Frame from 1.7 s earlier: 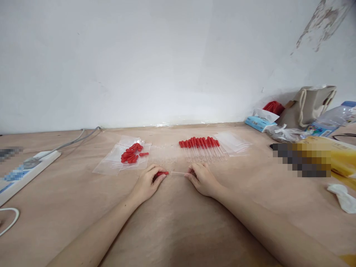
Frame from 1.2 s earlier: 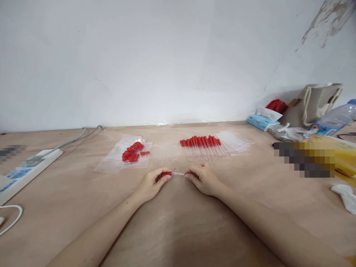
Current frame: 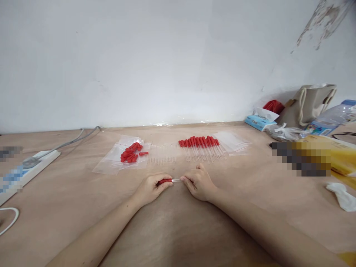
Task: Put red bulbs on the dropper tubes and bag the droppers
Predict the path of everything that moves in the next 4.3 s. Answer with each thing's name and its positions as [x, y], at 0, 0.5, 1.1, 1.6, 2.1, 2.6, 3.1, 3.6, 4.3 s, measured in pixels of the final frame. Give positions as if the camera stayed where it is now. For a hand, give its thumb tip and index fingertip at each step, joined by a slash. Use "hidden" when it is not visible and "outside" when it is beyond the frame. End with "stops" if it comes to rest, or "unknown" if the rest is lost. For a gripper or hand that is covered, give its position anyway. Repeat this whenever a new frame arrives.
red rubber bulb: [166, 181] [167, 174] [188, 139] stops
clear dropper tube: [180, 180] [180, 180] [192, 148] hidden hidden hidden hidden hidden hidden
red rubber bulb: [144, 154] [144, 154] [144, 154] [143, 155] [155, 165] [162, 170] [161, 170] [165, 176] [166, 174]
clear dropper tube: hidden hidden hidden hidden hidden [180, 165] [176, 171] [179, 175] [179, 177]
left hand: [172, 182]/[173, 182] [167, 174]/[170, 168] [141, 157]/[140, 151] [143, 156]/[143, 154] [157, 166]/[160, 163] [166, 172]/[166, 169] [166, 171]/[167, 168] [169, 177]/[171, 177] [166, 175]/[167, 167]
right hand: [183, 177]/[187, 185] [183, 180]/[187, 185] [191, 146]/[193, 152] [177, 151]/[181, 155] [179, 151]/[181, 155] [187, 171]/[181, 167] [183, 176]/[177, 173] [185, 175]/[178, 175] [182, 177]/[181, 181]

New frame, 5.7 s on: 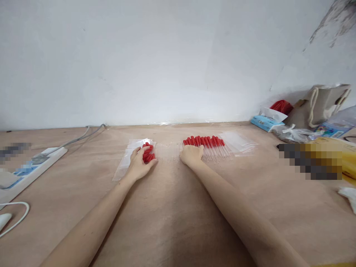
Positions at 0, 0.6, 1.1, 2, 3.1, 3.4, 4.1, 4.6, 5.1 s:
red rubber bulb: hidden hidden [163, 158] [173, 167] [176, 180] [175, 173] [183, 143] stops
clear dropper tube: hidden [193, 162] [191, 163] [185, 169] [187, 177] [184, 175] hidden hidden hidden
left hand: [155, 159]/[151, 148] [155, 159]/[156, 156] [162, 161]/[164, 155] [174, 170]/[174, 166] [179, 180]/[180, 180] [176, 175]/[180, 171] [151, 162]/[147, 156] [146, 159]/[146, 157] [140, 155]/[140, 152]
right hand: [184, 152]/[186, 155] [199, 165]/[201, 168] [198, 167]/[194, 167] [193, 173]/[186, 170] [191, 177]/[188, 178] [188, 176]/[189, 179] [185, 150]/[187, 153] [179, 151]/[182, 155] [181, 149]/[182, 153]

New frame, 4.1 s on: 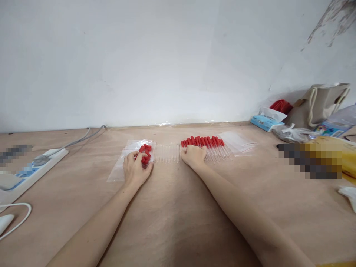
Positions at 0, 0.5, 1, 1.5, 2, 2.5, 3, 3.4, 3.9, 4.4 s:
red rubber bulb: hidden hidden hidden [171, 167] [170, 168] [170, 173] [172, 177] [173, 179] [187, 149] [183, 142]
clear dropper tube: hidden hidden hidden [188, 166] [184, 171] [183, 174] [185, 176] [186, 178] [192, 158] [186, 150]
left hand: [151, 162]/[147, 157] [146, 159]/[146, 157] [140, 156]/[141, 152] [168, 168]/[173, 166] [171, 169]/[174, 167] [174, 173]/[175, 174] [177, 179]/[179, 179] [177, 181]/[181, 180] [151, 159]/[149, 155] [147, 159]/[147, 154]
right hand: [185, 150]/[187, 154] [179, 152]/[182, 156] [181, 150]/[182, 153] [195, 171]/[187, 167] [190, 176]/[184, 172] [192, 176]/[182, 173] [191, 176]/[185, 177] [190, 179]/[186, 181] [193, 160]/[196, 165] [184, 149]/[188, 154]

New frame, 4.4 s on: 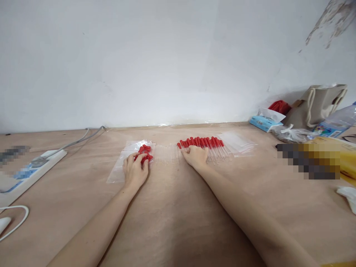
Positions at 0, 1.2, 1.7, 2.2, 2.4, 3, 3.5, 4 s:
red rubber bulb: hidden hidden [169, 167] [170, 171] [171, 172] [174, 180] [173, 173] [185, 142]
clear dropper tube: hidden [180, 145] [186, 169] [184, 169] [185, 173] [187, 179] [185, 174] [188, 151]
left hand: [146, 160]/[146, 155] [147, 156]/[149, 152] [171, 171]/[167, 171] [174, 172]/[175, 169] [174, 173]/[177, 171] [179, 182]/[181, 183] [176, 174]/[180, 171] [146, 159]/[137, 150]
right hand: [183, 149]/[187, 155] [183, 149]/[184, 151] [197, 172]/[188, 166] [193, 172]/[186, 169] [192, 175]/[187, 173] [194, 178]/[191, 180] [191, 176]/[189, 178] [189, 154]/[192, 159]

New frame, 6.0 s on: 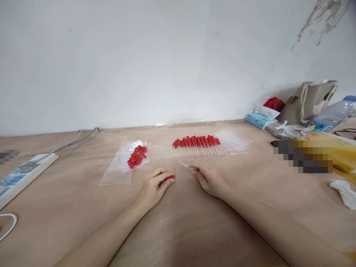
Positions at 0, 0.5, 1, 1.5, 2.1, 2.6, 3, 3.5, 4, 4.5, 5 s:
red rubber bulb: [169, 177] [168, 175] [173, 184] [171, 182] [170, 180] [181, 143] [178, 143] hidden hidden hidden hidden
clear dropper tube: [187, 166] [182, 174] [185, 180] [184, 181] [182, 182] [186, 152] [181, 151] hidden hidden hidden hidden
clear dropper tube: hidden hidden hidden hidden hidden hidden hidden hidden [196, 162] [194, 163] [185, 167]
left hand: [172, 179]/[176, 176] [172, 179]/[173, 175] [174, 185]/[180, 184] [175, 185]/[178, 183] [172, 182]/[176, 180] [168, 176]/[170, 175] [168, 176]/[170, 175] [157, 166]/[155, 168] [142, 155]/[144, 154] [143, 152]/[145, 156] [171, 179]/[172, 174]
right hand: [197, 173]/[191, 169] [193, 176]/[186, 174] [192, 178]/[188, 178] [191, 180]/[192, 184] [187, 183]/[189, 188] [187, 150]/[190, 157] [179, 149]/[183, 154] [174, 151]/[175, 153] [202, 168]/[202, 170] [201, 168]/[199, 168] [190, 170]/[188, 170]

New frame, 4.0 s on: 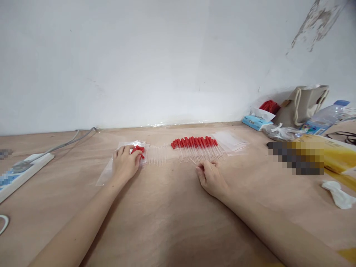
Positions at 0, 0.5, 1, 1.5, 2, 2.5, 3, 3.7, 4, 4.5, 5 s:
red rubber bulb: hidden hidden [165, 176] [165, 177] [167, 183] [167, 184] [170, 188] [179, 144] [176, 141] hidden hidden
clear dropper tube: [194, 162] [192, 164] [183, 168] [179, 176] [179, 180] [180, 183] [180, 188] [183, 153] [179, 149] hidden hidden
left hand: [140, 156]/[142, 155] [141, 153]/[143, 156] [168, 179]/[170, 175] [169, 180]/[170, 177] [171, 184]/[172, 184] [172, 186]/[173, 186] [172, 191]/[175, 189] [168, 180]/[170, 179] [168, 180]/[170, 179] [168, 181]/[170, 179] [156, 171]/[156, 170]
right hand: [199, 168]/[200, 171] [198, 168]/[196, 169] [188, 171]/[185, 170] [184, 179]/[181, 179] [185, 179]/[180, 179] [184, 182]/[184, 186] [181, 185]/[184, 194] [184, 153]/[186, 158] [177, 147]/[179, 152] [166, 152]/[171, 154] [173, 156]/[175, 157]

